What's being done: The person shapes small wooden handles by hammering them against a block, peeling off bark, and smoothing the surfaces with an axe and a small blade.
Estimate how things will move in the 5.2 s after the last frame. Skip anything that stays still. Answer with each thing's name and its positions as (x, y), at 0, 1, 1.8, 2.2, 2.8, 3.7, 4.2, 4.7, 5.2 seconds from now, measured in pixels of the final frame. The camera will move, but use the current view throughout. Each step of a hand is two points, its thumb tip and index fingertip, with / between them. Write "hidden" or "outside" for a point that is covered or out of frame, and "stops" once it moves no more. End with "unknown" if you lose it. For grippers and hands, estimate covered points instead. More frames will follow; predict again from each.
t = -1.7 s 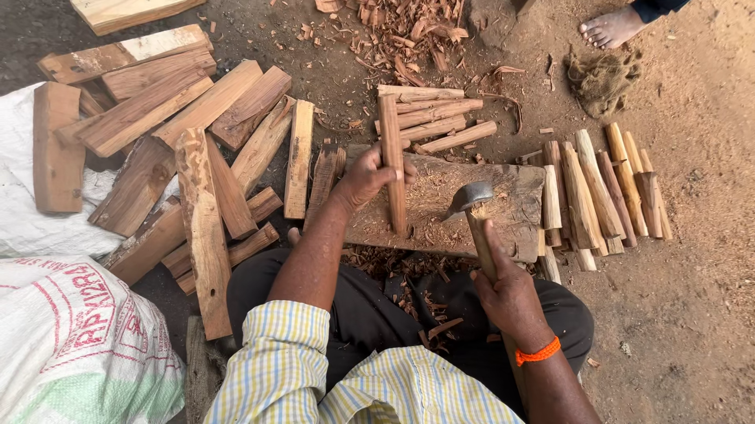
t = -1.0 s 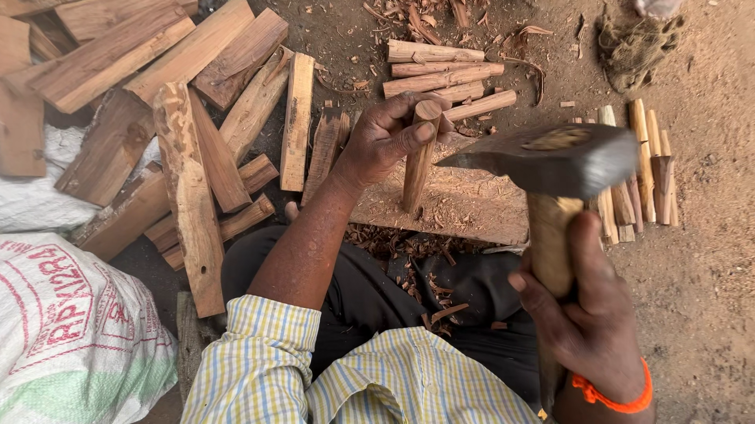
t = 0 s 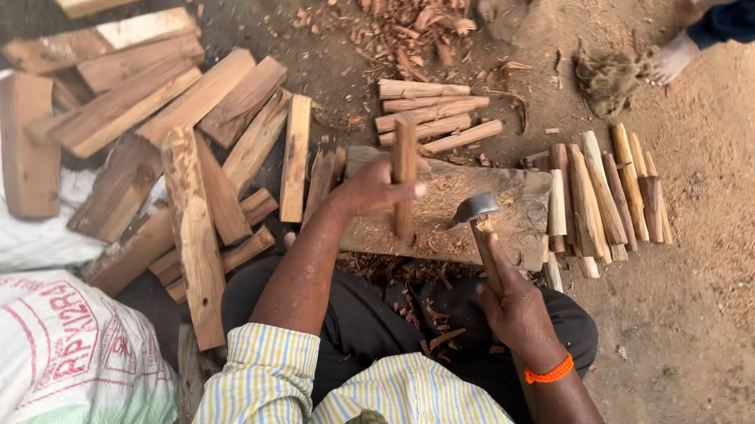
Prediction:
axe with wooden handle: (488, 253) (505, 287) (504, 278) (506, 271) (502, 274) (498, 273) (489, 256) (491, 261) (504, 263)
rounded reddish wooden handle: (405, 179) (455, 130) stops
left hand: (427, 187)/(426, 165) (439, 299)/(443, 250) (444, 344)/(446, 290) (421, 328)/(409, 287) (521, 353)/(486, 285) (585, 313)/(525, 213) (496, 293)/(487, 243) (452, 334)/(452, 305) (433, 340)/(428, 323)
right hand: (481, 288)/(497, 231) (490, 303)/(501, 241) (496, 292)/(492, 236) (495, 285)/(491, 232) (490, 282)/(484, 235) (488, 283)/(481, 235) (482, 274)/(472, 229) (487, 279)/(475, 229) (496, 277)/(489, 229)

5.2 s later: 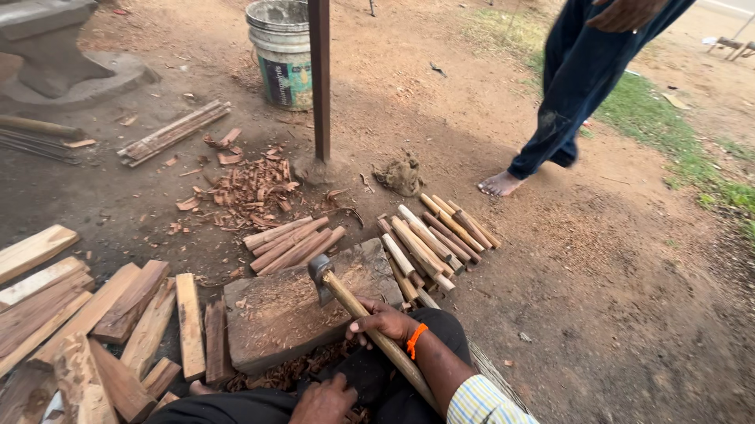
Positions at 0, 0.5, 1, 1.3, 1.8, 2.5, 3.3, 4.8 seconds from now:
axe with wooden handle: (360, 316) (354, 305) (349, 318) (354, 313) (357, 298) (363, 317) (350, 322) (343, 318)
pale rectangular wood piece: (190, 326) (190, 326) (190, 326) (190, 326) (185, 304) (251, 323) (216, 297) (247, 296)
left hand: (354, 419)/(347, 407) (342, 410)/(340, 405) (137, 300)/(119, 303) (178, 309)/(158, 321) (196, 324)/(173, 316) (245, 323)/(272, 319) (214, 289)/(216, 275) (231, 314)/(260, 304)
right hand: (352, 328)/(342, 300) (347, 322)/(342, 313) (339, 330)/(323, 299) (342, 329)/(332, 296) (357, 313)/(337, 295) (354, 329)/(335, 308) (350, 342)/(338, 290) (343, 339)/(333, 289)

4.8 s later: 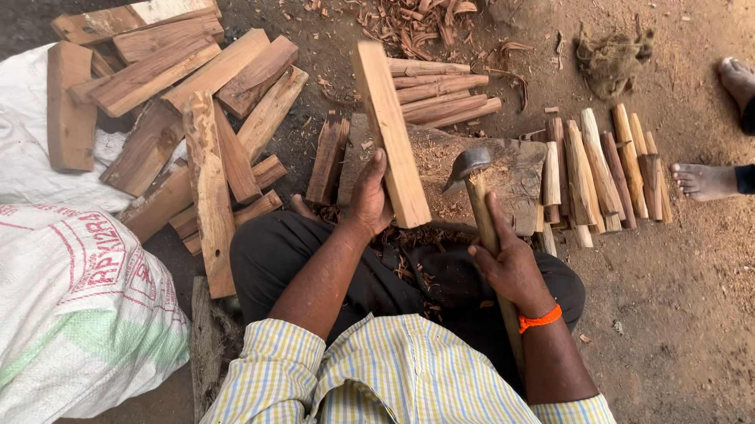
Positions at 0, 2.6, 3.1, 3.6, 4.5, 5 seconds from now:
axe with wooden handle: (487, 230) hidden (177, 242) (307, 212) (378, 207) (372, 222)
pale rectangular wood piece: (392, 134) (334, 81) stops
metal file with red handle: hidden hidden hidden (675, 354) (465, 211) (455, 213)
right hand: (473, 249)/(495, 191) (538, 345)/(539, 325) (558, 328)/(555, 328) (645, 373)/(655, 356) (470, 228)/(471, 203) (456, 232)/(457, 210)

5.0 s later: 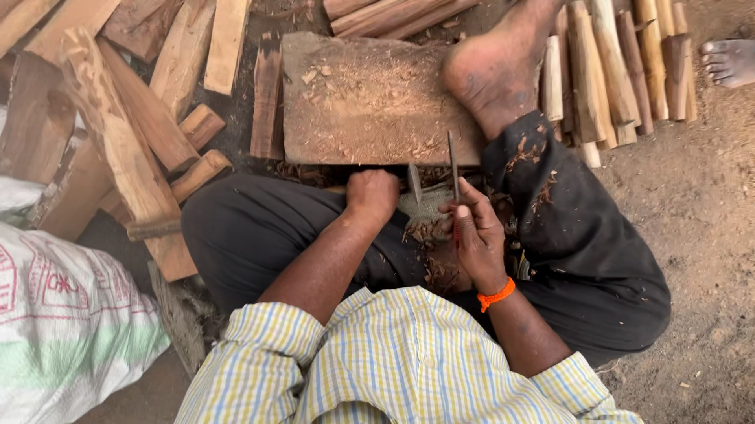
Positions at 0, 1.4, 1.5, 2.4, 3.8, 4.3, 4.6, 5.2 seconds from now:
axe with wooden handle: (360, 191) (369, 194) (368, 192) (371, 186) (355, 179) (324, 174) (304, 164) (310, 170)
metal file with red handle: (454, 186) (418, 194) (418, 191) (423, 194) (449, 186) (472, 181) (459, 184) (430, 147)
left hand: (380, 190)/(378, 202) (417, 215)/(399, 163) (419, 220)/(400, 168) (418, 220)/(404, 166) (389, 181)/(386, 180) (357, 181)/(360, 173) (348, 175)/(351, 163) (364, 178)/(363, 168)
right hand: (456, 209)/(456, 181) (421, 222)/(425, 188) (422, 227)/(427, 194) (425, 227)/(433, 191) (442, 215)/(461, 178) (461, 214)/(480, 177) (450, 218)/(466, 180) (429, 185)/(428, 146)

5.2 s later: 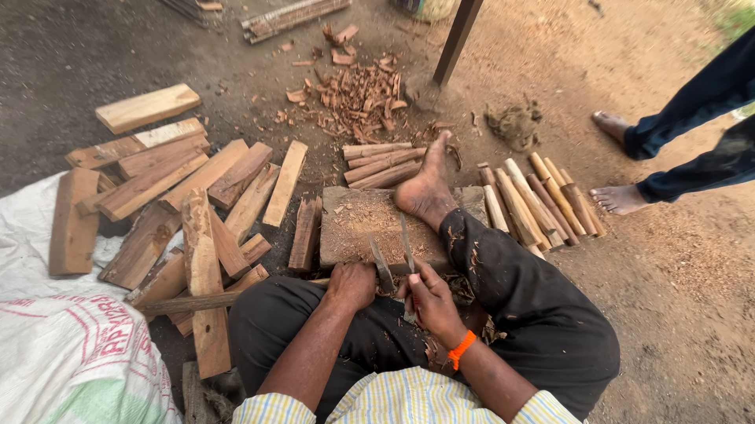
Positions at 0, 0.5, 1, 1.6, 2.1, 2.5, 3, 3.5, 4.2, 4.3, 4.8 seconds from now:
axe with wooden handle: (324, 285) (326, 285) (325, 288) (277, 257) (15, 232) (71, 195) (234, 239) (397, 282) (398, 280) (395, 277) (374, 278)
metal file with red handle: (408, 252) (390, 284) (406, 269) (407, 205) (306, 222) (323, 218) (319, 268) (445, 277) (448, 264) (446, 262) (401, 281)
dark brown wood piece: (306, 234) (306, 234) (306, 234) (306, 234) (295, 221) (296, 239) (306, 275) (406, 293) (351, 280) stops
left hand: (366, 289)/(364, 281) (372, 291)/(372, 285) (372, 294)/(371, 297) (349, 239)/(347, 237) (69, 265)/(62, 258) (208, 220)/(203, 214) (411, 228)/(407, 217) (383, 295)/(381, 275) (384, 296)/(377, 290) (380, 295)/(376, 291) (380, 292)/(371, 284)
right hand: (410, 277)/(407, 253) (391, 301)/(395, 271) (393, 303)/(400, 269) (394, 228)/(395, 213) (294, 241)/(289, 231) (304, 241)/(295, 234) (339, 289)/(330, 251) (444, 292)/(440, 276) (449, 285)/(453, 269) (448, 285)/(453, 264) (409, 296)/(415, 262)

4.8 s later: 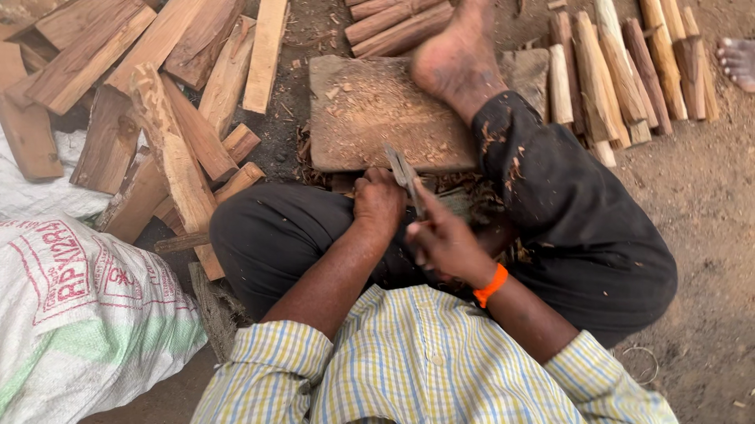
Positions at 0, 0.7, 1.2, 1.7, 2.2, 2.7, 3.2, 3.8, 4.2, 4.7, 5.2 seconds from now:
axe with wooden handle: (380, 186) (385, 201) (369, 216) stops
metal file with red handle: (413, 194) (472, 166) (433, 186) (418, 209) (403, 217) (406, 220) (399, 204) (401, 212) (403, 201) (390, 214) (397, 235)
left hand: (390, 197)/(379, 186) (362, 176)/(358, 171) (371, 110)/(367, 92) (389, 143)/(382, 144) (386, 170)/(379, 173) (386, 177)/(386, 178) (371, 164)/(373, 165) (389, 181)/(390, 179) (388, 179)/(388, 181) (375, 182)/(370, 181) (373, 191)/(370, 196)
right hand: (423, 215)/(435, 169) (457, 204)/(474, 160) (446, 213)/(439, 187) (427, 225)/(420, 198) (412, 236)/(410, 208) (410, 242)/(408, 213) (401, 228)/(406, 192) (409, 237)/(403, 203) (411, 244)/(405, 211) (401, 248)/(394, 215) (402, 263)/(396, 234)

